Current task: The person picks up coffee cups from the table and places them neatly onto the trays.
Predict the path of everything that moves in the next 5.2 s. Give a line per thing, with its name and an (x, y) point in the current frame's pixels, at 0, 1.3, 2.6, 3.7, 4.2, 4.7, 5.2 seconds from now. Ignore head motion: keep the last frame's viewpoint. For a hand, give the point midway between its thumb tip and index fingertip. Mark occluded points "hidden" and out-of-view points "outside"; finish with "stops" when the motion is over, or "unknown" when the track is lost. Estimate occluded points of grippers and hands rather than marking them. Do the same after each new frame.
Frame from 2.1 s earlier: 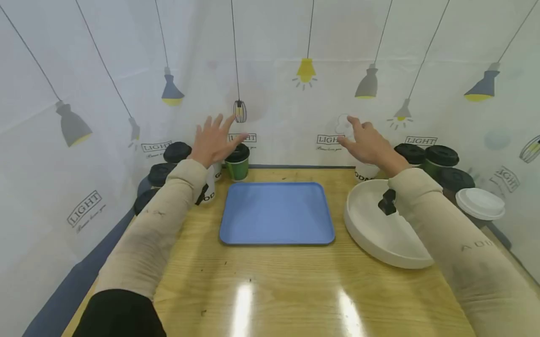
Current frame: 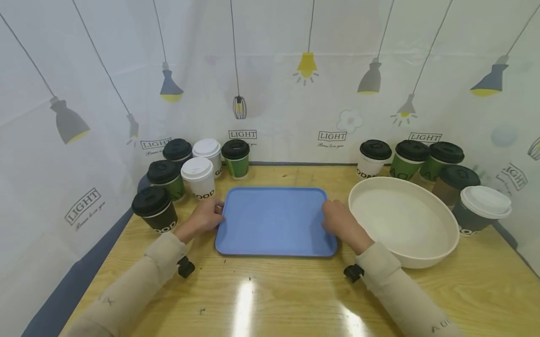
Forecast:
navy cup with black lid: (156, 210) (155, 208) (193, 194) (239, 188) (243, 189) stops
left hand: (227, 210) (159, 189) (198, 183) (236, 177) (237, 179) (237, 184) (201, 190)

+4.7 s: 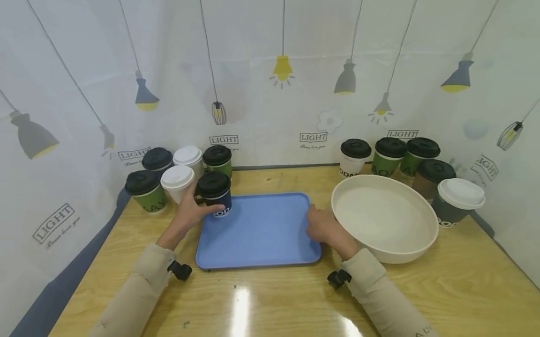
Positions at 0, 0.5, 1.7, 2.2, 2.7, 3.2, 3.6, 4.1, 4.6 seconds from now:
green cup with black lid: (147, 191) (147, 191) (147, 192) (146, 194) (148, 199) (182, 204) (217, 209) (253, 199) (256, 192)
left hand: (219, 190) (181, 197) (151, 184) (154, 186) (160, 190) (195, 196) (228, 198) (261, 193) (262, 187)

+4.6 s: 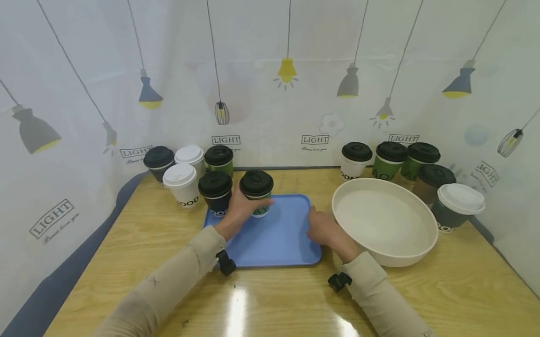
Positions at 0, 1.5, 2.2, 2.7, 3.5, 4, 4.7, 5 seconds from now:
white cup with white lid: (182, 185) (182, 185) (182, 185) (182, 185) (180, 186) (177, 187) (172, 203) (178, 208)
left hand: (263, 187) (251, 204) (186, 196) (179, 182) (185, 177) (184, 177) (178, 195) (185, 198)

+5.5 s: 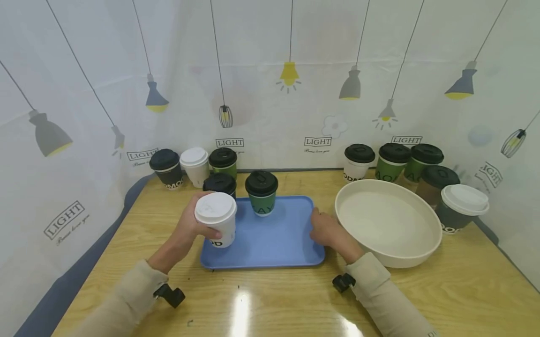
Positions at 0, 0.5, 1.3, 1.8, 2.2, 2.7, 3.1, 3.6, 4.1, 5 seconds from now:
white cup with white lid: (217, 219) (265, 221) (298, 209) (302, 197) (302, 191) stops
left hand: (221, 210) (267, 213) (299, 204) (302, 193) (302, 188) (301, 192) (298, 203) (281, 217) (211, 204) (162, 161)

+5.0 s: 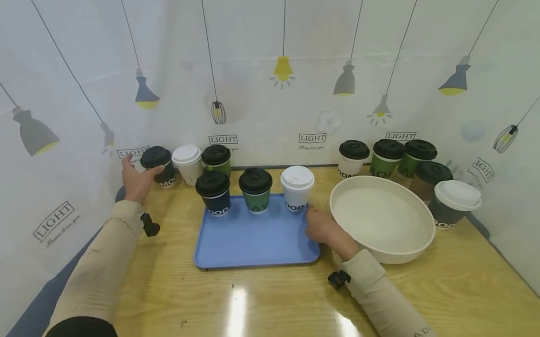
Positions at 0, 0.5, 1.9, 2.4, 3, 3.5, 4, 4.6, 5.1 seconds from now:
dark gray cup with black lid: (159, 167) (161, 166) (158, 192) (172, 205) (205, 219) (209, 224) stops
left hand: (153, 159) (163, 157) (164, 181) (180, 194) (212, 208) (217, 213) (214, 218) (181, 198) (184, 171)

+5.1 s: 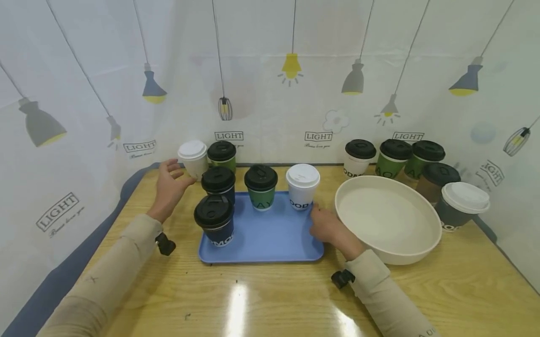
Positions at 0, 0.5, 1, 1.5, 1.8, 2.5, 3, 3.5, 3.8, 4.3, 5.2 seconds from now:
white cup with white lid: (194, 160) (194, 160) (193, 161) (189, 168) (185, 174) (174, 201) (168, 231) (206, 264) (234, 253) (261, 228) (266, 214)
left hand: (190, 167) (192, 158) (195, 156) (194, 161) (191, 166) (183, 192) (179, 221) (216, 253) (243, 242) (265, 217) (267, 209)

